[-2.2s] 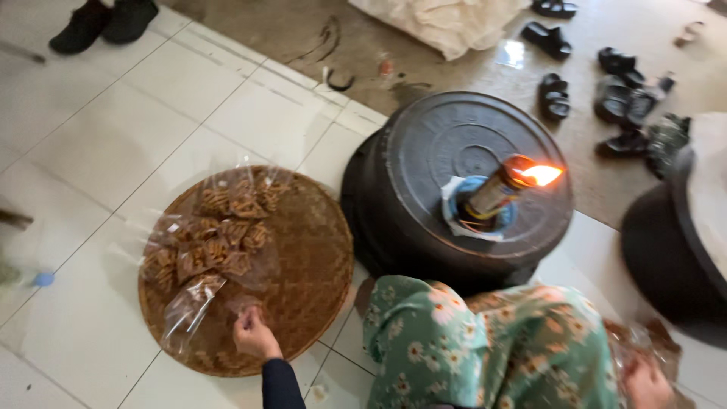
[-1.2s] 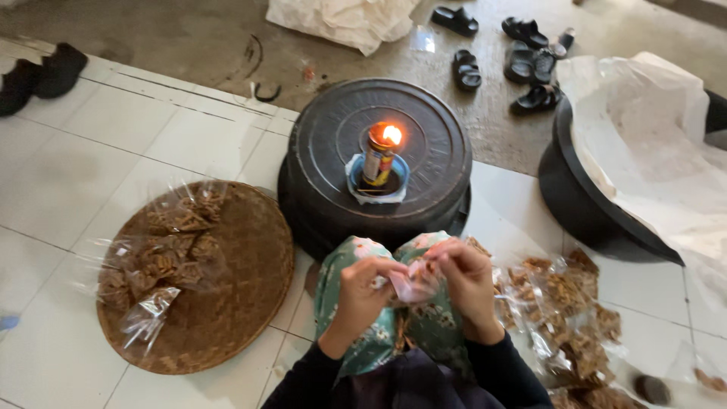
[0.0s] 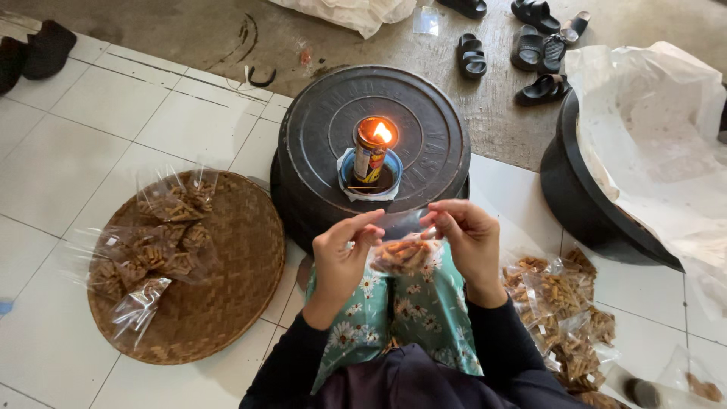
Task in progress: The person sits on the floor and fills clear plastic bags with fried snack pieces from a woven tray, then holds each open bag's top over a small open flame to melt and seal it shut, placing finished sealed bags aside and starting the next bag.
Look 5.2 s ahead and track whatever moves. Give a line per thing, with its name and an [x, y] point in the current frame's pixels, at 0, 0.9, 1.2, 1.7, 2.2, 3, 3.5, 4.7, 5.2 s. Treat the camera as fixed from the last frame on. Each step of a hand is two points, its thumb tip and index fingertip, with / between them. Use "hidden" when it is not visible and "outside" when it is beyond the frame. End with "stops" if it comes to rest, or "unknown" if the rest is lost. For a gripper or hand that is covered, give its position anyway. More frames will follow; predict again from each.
clear bag of fried snacks: [404, 247] [387, 295] [383, 298] [393, 300] [392, 298] [404, 302] [408, 308] stops
left hand: [377, 228]/[377, 213] [374, 273]/[372, 244] [367, 281]/[360, 249] [378, 275]/[376, 261] [395, 268]/[397, 255] [400, 272]/[397, 267] [407, 271]/[403, 270] [405, 273]/[402, 272] [394, 281]/[391, 282]
right hand: [439, 214]/[436, 208] [415, 272]/[409, 246] [403, 273]/[398, 248] [418, 271]/[418, 260] [414, 264]/[411, 257] [413, 268]/[409, 266] [416, 268]/[413, 273] [415, 276]/[413, 272] [418, 278]/[418, 275]

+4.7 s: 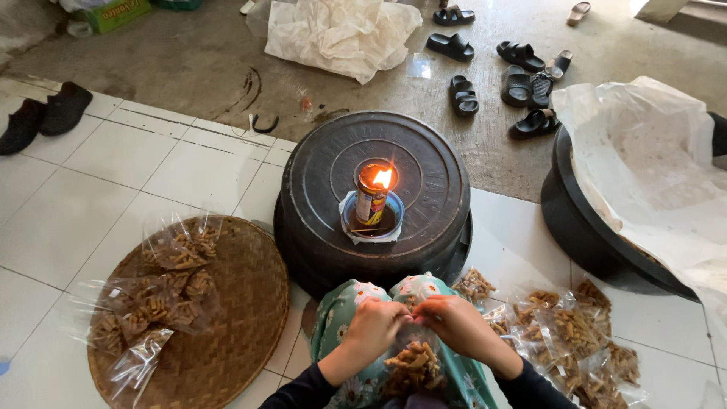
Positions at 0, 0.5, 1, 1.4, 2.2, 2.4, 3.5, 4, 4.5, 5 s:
clear bag of fried snacks: [413, 359] [417, 360] [415, 361] [413, 368] [411, 363] [412, 366] [423, 357] [424, 349] [410, 289] [400, 244]
left hand: [411, 319]/[408, 318] [400, 328]/[397, 329] [395, 330]/[397, 316] [403, 329]/[402, 326] [397, 333]/[396, 333] [409, 336]/[408, 330] [389, 332]/[393, 333] [404, 324]/[403, 306] [391, 258]/[392, 258] [372, 218]/[375, 221]
right hand: [421, 322]/[419, 317] [425, 324]/[424, 320] [423, 327]/[424, 323] [411, 334]/[411, 324] [419, 332]/[430, 326] [420, 334]/[428, 328] [428, 319]/[421, 321] [432, 306]/[424, 308] [416, 250]/[409, 249] [394, 204]/[391, 204]

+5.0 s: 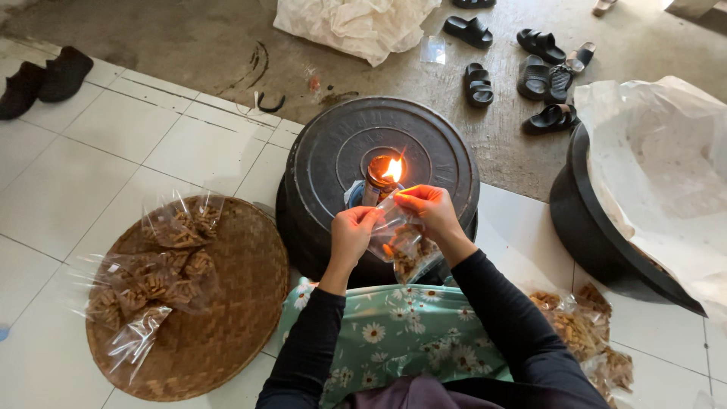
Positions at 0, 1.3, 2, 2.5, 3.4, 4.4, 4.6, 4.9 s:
clear bag of fried snacks: [406, 239] [402, 225] [406, 222] stops
right hand: [402, 196]/[398, 196] [404, 185]/[402, 187] [410, 181]/[407, 182] [413, 178]/[410, 179] stops

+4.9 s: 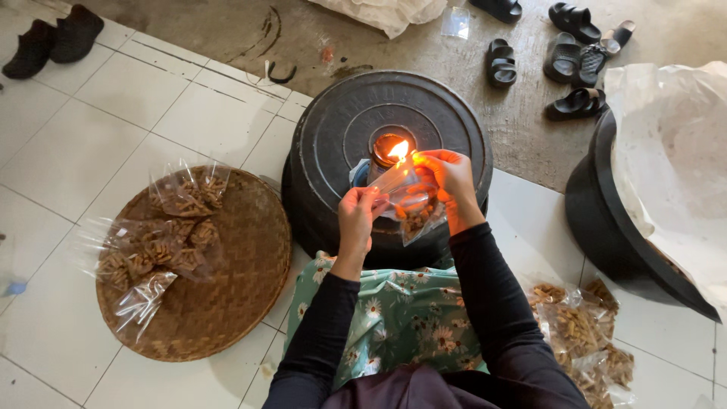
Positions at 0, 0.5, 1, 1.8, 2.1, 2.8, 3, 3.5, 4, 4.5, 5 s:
clear bag of fried snacks: [413, 200] [420, 193] [432, 188] [443, 183] [445, 183] [433, 185] [428, 188] [416, 193] [409, 206] [415, 191] [426, 183]
left hand: [373, 188]/[377, 192] [381, 178]/[385, 183] [393, 170]/[398, 171] [408, 161]/[412, 165] [413, 162]/[415, 162] [394, 172]/[395, 174] [388, 177]/[389, 179] [376, 192]/[378, 194] [367, 207]/[370, 209] [375, 183]/[377, 187] [386, 168]/[388, 171]
right hand: [421, 155]/[418, 155] [432, 148]/[431, 148] [445, 141]/[444, 142] [457, 138]/[458, 139] [461, 136]/[462, 136] [445, 138]/[445, 140] [438, 141]/[438, 144] [424, 150]/[422, 151] [413, 160]/[408, 161] [425, 146]/[423, 146] [440, 138]/[438, 139]

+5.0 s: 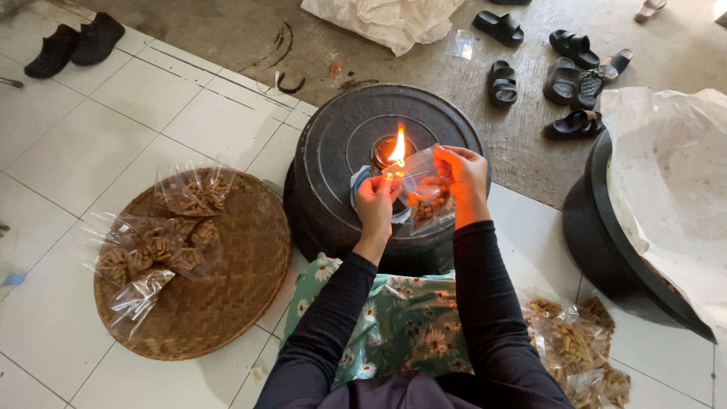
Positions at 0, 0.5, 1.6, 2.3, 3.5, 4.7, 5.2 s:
clear bag of fried snacks: [426, 191] [437, 189] [406, 198] [395, 255] [372, 331] [413, 339] [405, 348]
left hand: [387, 174]/[389, 178] [403, 164]/[405, 168] [365, 188]/[366, 192] [357, 243]/[357, 246] [316, 329]/[306, 329] [395, 315]/[387, 318] [376, 333]/[372, 334]
right hand: [441, 147]/[438, 148] [456, 143]/[455, 144] [419, 154]/[417, 154] [433, 222]/[431, 217] [402, 329]/[402, 316] [434, 330]/[429, 309] [441, 328]/[441, 306]

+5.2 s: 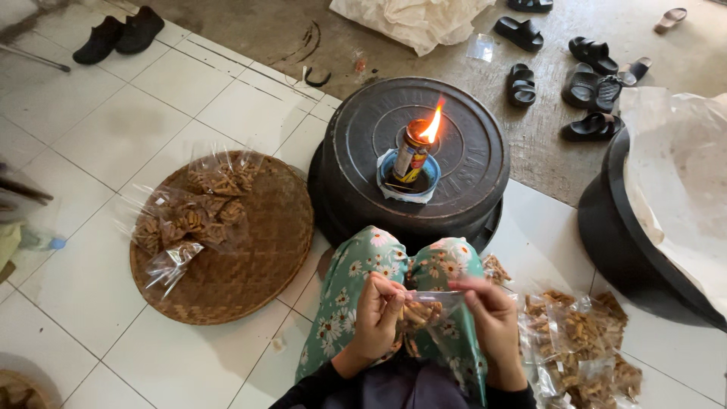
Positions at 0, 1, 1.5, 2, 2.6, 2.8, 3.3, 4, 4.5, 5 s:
clear bag of fried snacks: [428, 311] [520, 308] [553, 307] [554, 313] hidden hidden hidden hidden hidden hidden
clear bag of fried snacks: [212, 234] [212, 234] [212, 234] [212, 231] [281, 240] [380, 279] [412, 303] [422, 277] [412, 285] [409, 291]
left hand: [401, 295]/[397, 296] [240, 232]/[200, 234] [230, 227]/[217, 223] [216, 230]/[213, 227] [290, 269]/[296, 260] [363, 281]/[368, 286] [428, 305]/[411, 283] [403, 253]/[402, 253] [406, 265]/[402, 236] [411, 274]/[414, 246]

